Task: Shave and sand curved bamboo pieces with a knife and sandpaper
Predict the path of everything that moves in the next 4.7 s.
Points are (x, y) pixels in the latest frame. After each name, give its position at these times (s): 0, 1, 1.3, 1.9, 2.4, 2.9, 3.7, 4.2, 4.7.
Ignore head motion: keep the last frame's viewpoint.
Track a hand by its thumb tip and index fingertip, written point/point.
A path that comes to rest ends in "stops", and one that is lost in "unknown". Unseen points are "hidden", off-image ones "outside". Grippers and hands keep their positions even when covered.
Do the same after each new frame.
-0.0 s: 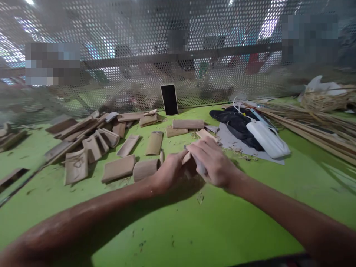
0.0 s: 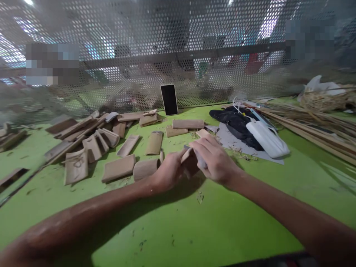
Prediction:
small gray sandpaper: (201, 160) (196, 161) (196, 160) (194, 160) (202, 149) (198, 153) (191, 149) (195, 152) (200, 154)
left hand: (189, 163)/(192, 166) (190, 160)/(193, 163) (188, 159)/(193, 158) unknown
right hand: (194, 161)/(185, 149) (194, 157)/(191, 152) (194, 156)/(192, 152) (192, 156)/(190, 135) (192, 153)/(190, 134) (197, 152)/(185, 139) (195, 158)/(179, 144) (196, 161)/(179, 153) (197, 157)/(186, 142)

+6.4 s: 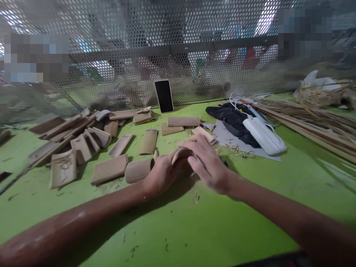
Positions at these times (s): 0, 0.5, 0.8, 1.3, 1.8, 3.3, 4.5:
curved bamboo piece: (182, 157) (185, 156) (185, 156) (181, 158) (185, 169) (192, 161) (192, 166)
left hand: (185, 158)/(190, 159) (184, 161)/(188, 162) (185, 161)/(189, 158) (184, 159)/(187, 163) (182, 158)/(181, 163) (192, 161)/(194, 162) (192, 161)/(194, 162)
right hand: (188, 155)/(177, 148) (190, 155)/(179, 149) (190, 153)/(180, 147) (188, 157)/(174, 148) (167, 146)/(158, 155) (178, 142)/(164, 145) (179, 143)/(164, 141)

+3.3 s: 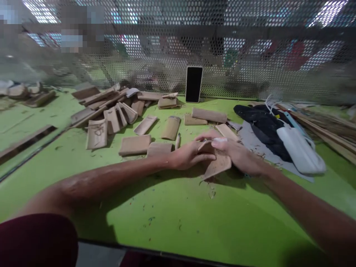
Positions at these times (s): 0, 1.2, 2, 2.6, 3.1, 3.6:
curved bamboo piece: (215, 159) (214, 164) (210, 164) (214, 165) (215, 163) (217, 162)
right hand: (209, 138)/(192, 137) (211, 138)/(193, 132) (202, 142)/(182, 136) (199, 144)/(181, 138) (205, 124)/(198, 135) (190, 94)/(205, 87)

